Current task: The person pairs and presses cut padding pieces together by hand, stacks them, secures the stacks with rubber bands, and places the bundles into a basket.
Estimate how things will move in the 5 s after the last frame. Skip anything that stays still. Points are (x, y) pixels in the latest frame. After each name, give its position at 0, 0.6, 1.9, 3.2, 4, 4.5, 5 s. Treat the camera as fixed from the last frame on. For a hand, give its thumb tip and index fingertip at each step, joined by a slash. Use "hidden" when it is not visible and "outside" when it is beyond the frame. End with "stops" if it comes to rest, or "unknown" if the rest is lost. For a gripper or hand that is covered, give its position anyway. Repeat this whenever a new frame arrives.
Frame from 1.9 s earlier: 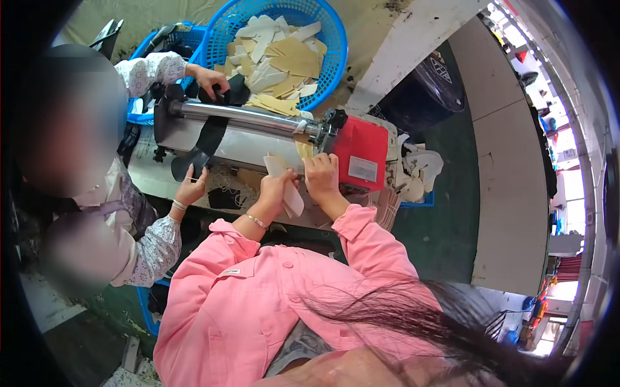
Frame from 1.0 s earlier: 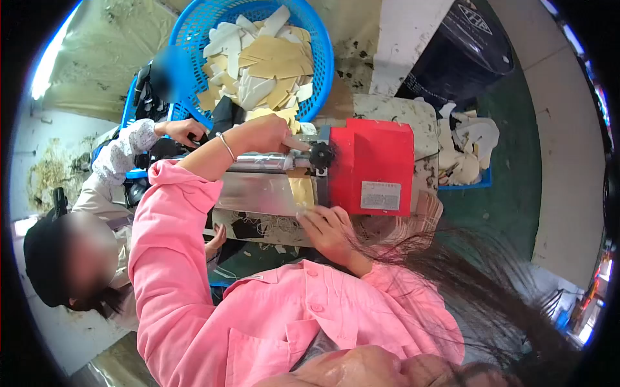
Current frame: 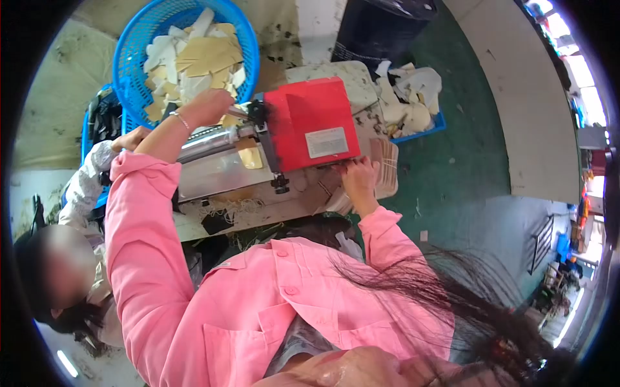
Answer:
stack of tan padding pieces: (235, 112) (236, 103) (192, 225) hidden (187, 219) (174, 222) (180, 214)
left hand: (222, 109)/(225, 110) (217, 101)/(220, 99) (187, 216)/(190, 202) unknown
right hand: (340, 168)/(347, 167) (336, 168)/(342, 165) (228, 237)/(233, 226) (200, 132)/(210, 115) (197, 132)/(203, 117) (190, 136)/(197, 124) (201, 132)/(206, 114)

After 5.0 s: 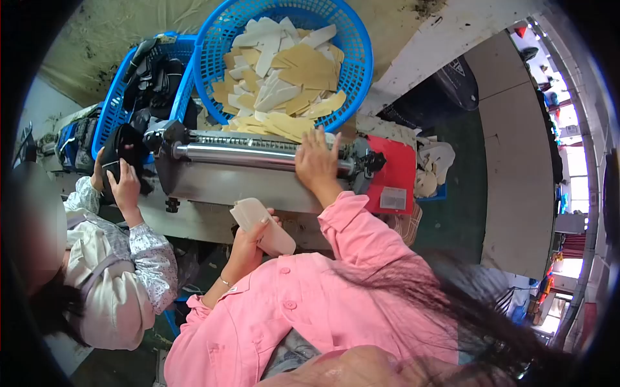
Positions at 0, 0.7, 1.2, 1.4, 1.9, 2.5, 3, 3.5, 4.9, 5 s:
stack of tan padding pieces: (263, 226) (308, 247) (342, 275) (318, 282) (342, 329) (351, 338) (356, 326) (354, 330) (300, 275) (303, 271)
left hand: (266, 220)/(271, 212) (314, 243)/(306, 233) (349, 275)/(336, 272) (330, 281)/(323, 281) (333, 312)/(339, 307) (350, 327)/(350, 332) (357, 315)/(359, 316) (362, 328)/(360, 313) (287, 267)/(295, 259) (294, 260)/(297, 256)
right hand: (301, 148)/(308, 132) (366, 226)/(323, 207) (383, 301)/(355, 278) (365, 335)/(353, 309) (316, 338)/(309, 317) (354, 302)/(355, 284) (371, 322)/(367, 305) (385, 328)/(383, 319) (312, 265)/(310, 257) (312, 267)/(309, 257)

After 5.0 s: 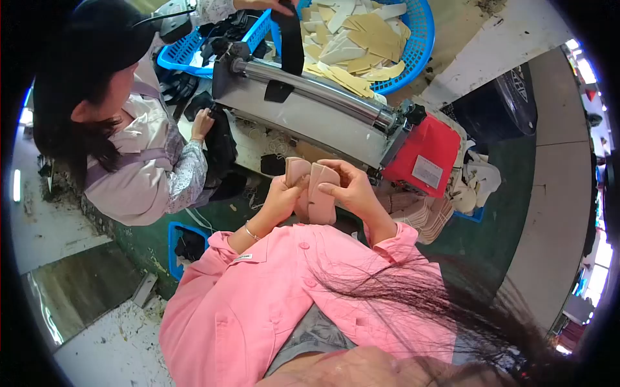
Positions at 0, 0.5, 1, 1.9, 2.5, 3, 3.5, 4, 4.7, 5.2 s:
stack of tan padding pieces: (311, 192) (308, 175) (297, 151) (296, 140) (301, 142) (302, 140) (306, 149) (309, 149) (307, 150) (295, 141)
tan padding piece: hidden (329, 148) (351, 72) hidden hidden hidden hidden hidden hidden hidden
tan padding piece: hidden hidden hidden (319, 125) (354, 72) hidden hidden hidden hidden hidden
tan padding piece: hidden hidden hidden hidden (318, 128) (329, 121) (354, 76) hidden hidden hidden
tan padding piece: hidden hidden hidden hidden hidden (305, 130) (333, 122) (349, 70) hidden hidden
left hand: (306, 179)/(311, 180) (284, 143)/(317, 146) (309, 142)/(308, 138) (302, 132)/(304, 133) (314, 132)/(312, 135) (307, 132)/(311, 135) (308, 138)/(311, 139) (313, 139)/(316, 138) (304, 136)/(311, 134) (304, 132)/(304, 130)
right hand: (321, 183)/(322, 174) (356, 168)/(362, 162) (330, 170)/(333, 164) (337, 141)/(335, 148) (332, 142)/(334, 150) (344, 123)/(342, 128) (345, 129)/(344, 134) (409, 122)/(414, 99) (405, 108)/(417, 84) (332, 142)/(332, 149)

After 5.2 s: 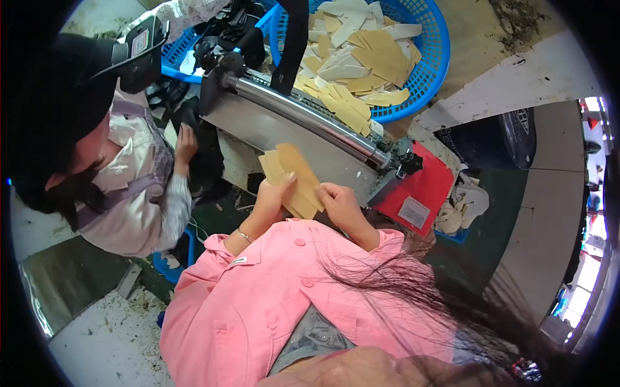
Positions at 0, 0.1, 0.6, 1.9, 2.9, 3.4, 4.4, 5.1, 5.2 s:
stack of tan padding pieces: (283, 182) (279, 187) (294, 183) (287, 181) (293, 175) (296, 179) (295, 189) (289, 185) (287, 184)
tan padding piece: (300, 175) (308, 168) (352, 107) hidden hidden hidden hidden hidden hidden
tan padding piece: hidden hidden hidden hidden hidden hidden (343, 115) (342, 98) (349, 92)
left hand: (293, 175)/(293, 169) (281, 179)/(286, 173) (297, 173)/(300, 169) (293, 175)/(291, 172) (304, 167)/(304, 170) (305, 172)/(304, 170) (297, 178)/(298, 176) (289, 175)/(292, 174) (287, 174)/(290, 174)
right hand: (321, 187)/(320, 191) (323, 179)/(325, 190) (320, 167)/(321, 178) (334, 166)/(333, 176) (309, 196)/(313, 197) (314, 192)/(319, 196) (319, 193)/(322, 193) (341, 119)/(350, 120) (361, 107)/(364, 99)

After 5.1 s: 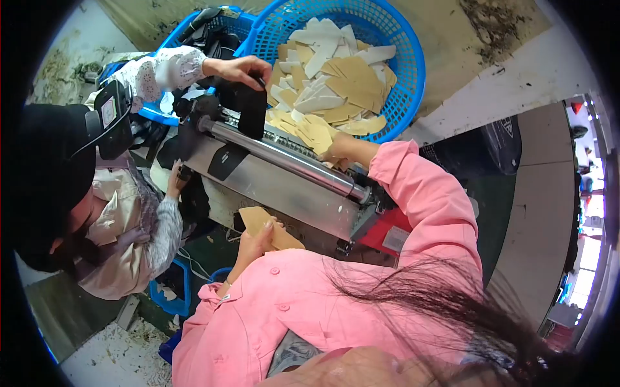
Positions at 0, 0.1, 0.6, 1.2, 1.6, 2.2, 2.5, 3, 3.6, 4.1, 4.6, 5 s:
stack of tan padding pieces: (270, 230) (268, 229) (276, 233) (268, 241) (261, 242) (254, 235) (247, 231) (259, 234) (264, 232) (266, 228) (261, 233) (253, 252)
tan padding piece: (318, 134) (325, 125) (350, 117) (351, 120) (351, 120) (351, 120) (351, 120) (343, 96) (346, 100) (359, 98) (356, 107) (356, 107)
tan and white padding piece: hidden hidden hidden (294, 241) (279, 233) (298, 239) (300, 236) (287, 233) (293, 229) (293, 222) (289, 226) (295, 235)
left hand: (269, 221)/(273, 218) (267, 221)/(271, 218) (279, 225)/(283, 221) (281, 236)/(282, 230) (269, 234)/(268, 222) (287, 242)/(281, 241) (287, 244)/(280, 242) (275, 233)/(274, 225) (281, 230)/(280, 225) (280, 223)/(281, 219) (277, 228)/(275, 224) (282, 241)/(283, 242)
right hand: (318, 155)/(328, 154) (338, 140)/(341, 130) (373, 109)/(376, 109) (310, 256)/(316, 252) (306, 245)/(314, 234) (336, 227)/(330, 220) (359, 194)/(355, 181) (355, 109)/(359, 109) (363, 111)/(364, 113) (370, 110)/(381, 111) (345, 141)/(346, 132) (324, 229)/(314, 206)

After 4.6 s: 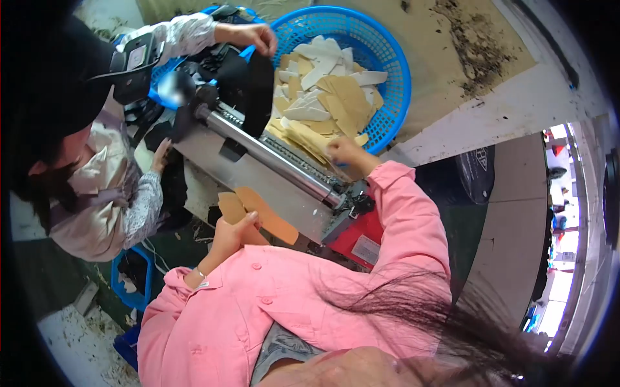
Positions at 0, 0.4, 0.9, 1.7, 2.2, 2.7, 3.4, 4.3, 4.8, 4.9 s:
stack of tan padding pieces: (239, 218) (233, 228) (224, 222) (254, 216) (242, 218) (251, 220) (248, 219) (253, 216) (247, 220) (248, 219)
tan padding piece: hidden hidden hidden hidden (269, 200) (312, 156) hidden hidden hidden hidden
tan padding piece: hidden hidden hidden hidden hidden hidden hidden (259, 212) (282, 190) (296, 191)
left hand: (256, 215)/(254, 212) (263, 222)/(264, 221) (236, 218)/(236, 207) (253, 209)/(255, 204) (242, 210)/(245, 206) (254, 210)/(252, 211) (249, 209)/(256, 208) (258, 210)/(258, 211) (248, 211)/(248, 210) (248, 211)/(249, 210)
right hand: (327, 151)/(329, 144) (305, 211)/(299, 188) (276, 220)/(276, 222) (275, 226)/(276, 225) (284, 212)/(279, 217) (268, 234)/(271, 234) (286, 213)/(284, 213) (285, 214)/(281, 222) (297, 202)/(289, 210) (296, 201)/(290, 212)

